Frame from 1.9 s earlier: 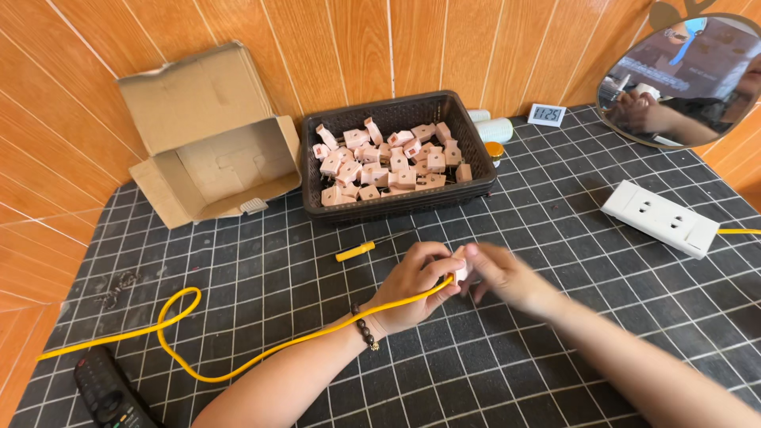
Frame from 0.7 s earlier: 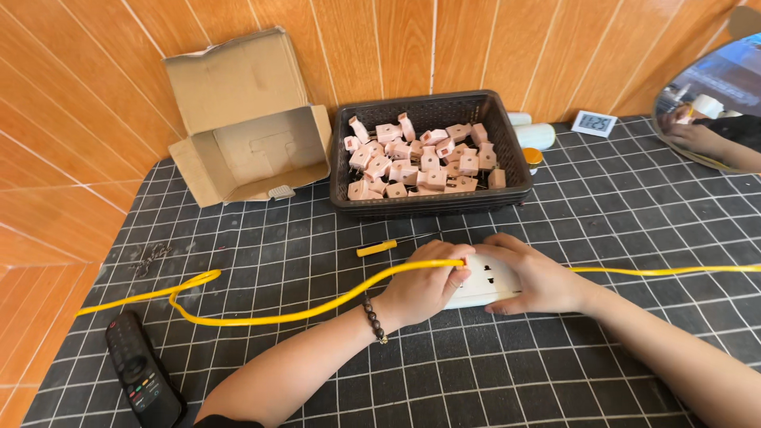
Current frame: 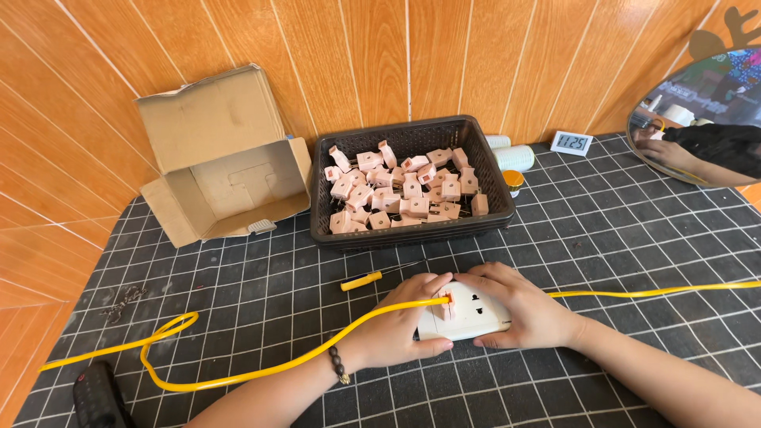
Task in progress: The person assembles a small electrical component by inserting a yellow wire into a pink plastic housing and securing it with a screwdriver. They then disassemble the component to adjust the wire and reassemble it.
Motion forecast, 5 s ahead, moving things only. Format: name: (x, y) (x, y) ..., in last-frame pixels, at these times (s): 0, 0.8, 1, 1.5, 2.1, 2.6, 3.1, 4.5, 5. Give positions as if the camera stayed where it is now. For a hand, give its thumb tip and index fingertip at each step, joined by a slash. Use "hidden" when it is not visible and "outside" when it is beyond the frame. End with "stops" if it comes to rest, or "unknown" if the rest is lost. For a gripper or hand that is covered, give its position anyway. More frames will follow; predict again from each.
left hand: (447, 348)/(450, 283) (447, 346)/(448, 284) (448, 346)/(446, 273) (449, 345)/(446, 269) (447, 346)/(451, 290) (447, 347)/(448, 304) (447, 346)/(448, 303) (446, 345)/(450, 282) (448, 346)/(442, 268)
right hand: (475, 347)/(457, 278) (474, 347)/(466, 261) (474, 347)/(465, 261) (475, 347)/(467, 259) (476, 347)/(455, 281) (475, 347)/(455, 283) (475, 346)/(456, 281) (475, 346)/(462, 266) (476, 346)/(467, 261)

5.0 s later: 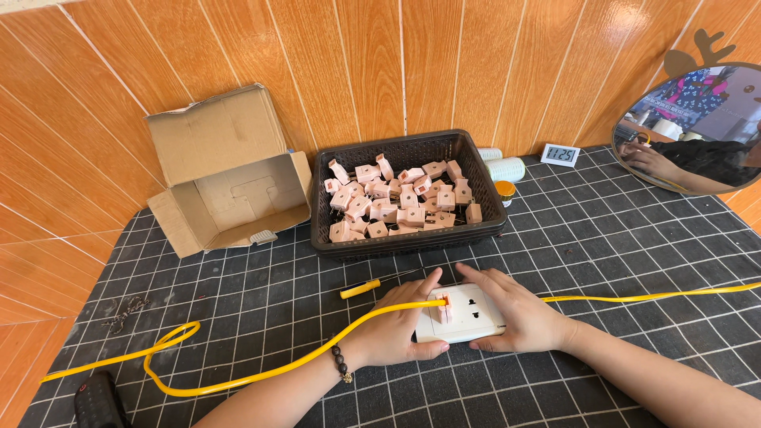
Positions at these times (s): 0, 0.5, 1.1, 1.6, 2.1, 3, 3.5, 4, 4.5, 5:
left hand: (445, 348)/(439, 272) (444, 347)/(441, 272) (444, 349)/(446, 288) (445, 348)/(444, 287) (446, 348)/(445, 287) (445, 347)/(441, 275) (445, 348)/(445, 280) (445, 348)/(441, 278) stops
right hand: (472, 350)/(463, 266) (471, 348)/(460, 269) (473, 349)/(458, 273) (472, 348)/(456, 277) (472, 348)/(453, 284) (472, 350)/(461, 267) (472, 349)/(456, 276) (472, 348)/(455, 276) (472, 349)/(457, 273) (471, 349)/(460, 269)

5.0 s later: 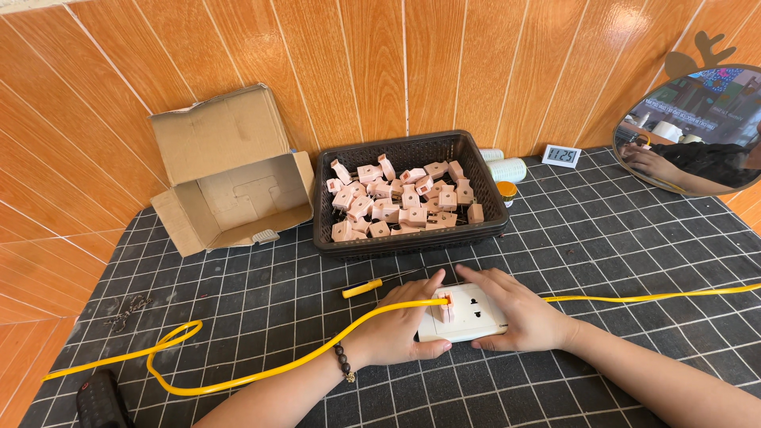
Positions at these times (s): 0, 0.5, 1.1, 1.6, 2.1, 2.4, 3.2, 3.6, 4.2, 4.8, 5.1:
left hand: (447, 346)/(442, 273) (446, 346)/(445, 278) (447, 346)/(442, 273) (447, 346)/(446, 279) (446, 347)/(447, 277) (447, 347)/(449, 290) (447, 348)/(449, 295) (447, 348)/(449, 294) (447, 347)/(449, 296) (447, 348)/(449, 294) (450, 316)/(450, 296)
right hand: (473, 348)/(462, 268) (475, 347)/(456, 286) (473, 348)/(457, 280) (474, 348)/(455, 284) stops

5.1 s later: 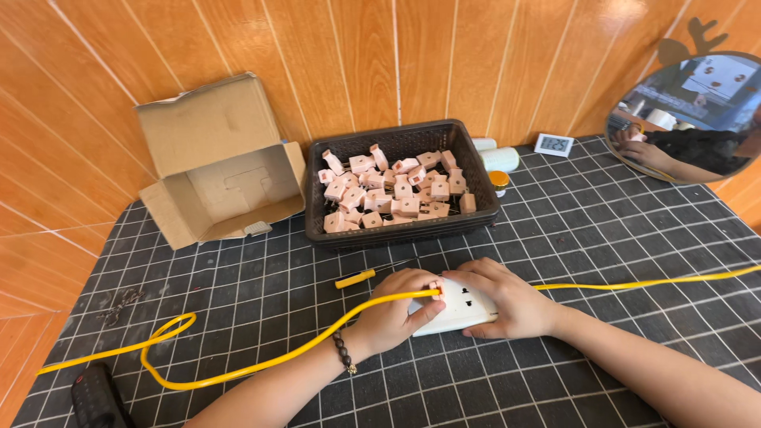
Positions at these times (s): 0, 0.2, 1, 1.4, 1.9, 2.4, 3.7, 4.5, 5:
pink plug with yellow cord: (436, 294) (436, 291) (482, 285) (471, 285) stops
left hand: (442, 304)/(442, 285) (443, 297)/(440, 286) (493, 297)/(476, 284) (478, 297)/(467, 280) (451, 328)/(448, 275) (441, 327)/(442, 270) (444, 328)/(450, 274) (445, 330)/(451, 282) (445, 330)/(450, 282)
right hand: (466, 335)/(447, 274) (465, 335)/(447, 274) (465, 333)/(459, 268) (464, 333)/(456, 255) (465, 336)/(458, 254) (464, 336)/(456, 256) (465, 335)/(451, 266) stops

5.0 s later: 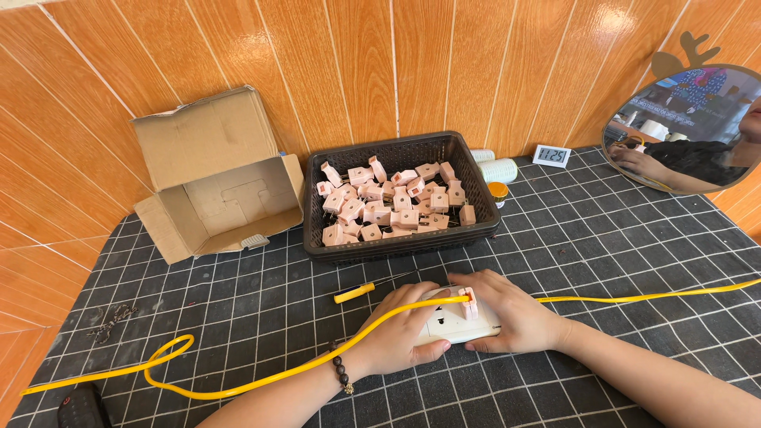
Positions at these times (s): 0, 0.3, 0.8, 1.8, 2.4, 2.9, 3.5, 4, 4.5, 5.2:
left hand: (447, 344)/(451, 295) (448, 344)/(452, 288) (447, 344)/(451, 297) (447, 345)/(452, 298) (446, 345)/(452, 297) (446, 345)/(450, 297) (447, 345)/(452, 297) (446, 344)/(446, 281) (446, 344)/(449, 284) (446, 345)/(444, 279)
right hand: (466, 350)/(451, 282) (468, 349)/(450, 288) (467, 349)/(449, 289) (468, 348)/(449, 288) (467, 348)/(449, 288) (466, 349)/(449, 287) (467, 350)/(449, 288) (465, 349)/(454, 270) (468, 351)/(450, 286) (467, 350)/(456, 266)

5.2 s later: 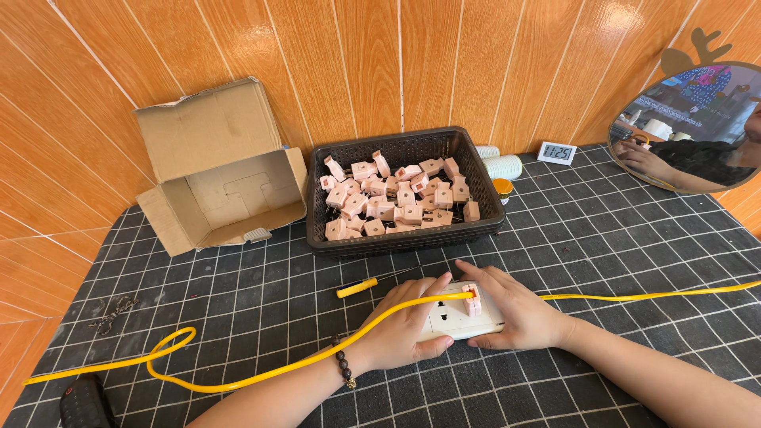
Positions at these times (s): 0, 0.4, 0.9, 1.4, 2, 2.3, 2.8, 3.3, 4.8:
left hand: (449, 341)/(448, 276) (449, 342)/(455, 295) (449, 341)/(454, 296) (448, 341)/(451, 279) (448, 342)/(450, 278) (450, 341)/(457, 295) (449, 341)/(455, 295) (449, 341)/(458, 289) (449, 341)/(454, 282)
right hand: (469, 347)/(460, 263) (471, 345)/(453, 285) (470, 347)/(453, 283) (470, 347)/(455, 274) (469, 347)/(457, 270) (469, 348)/(452, 284) stops

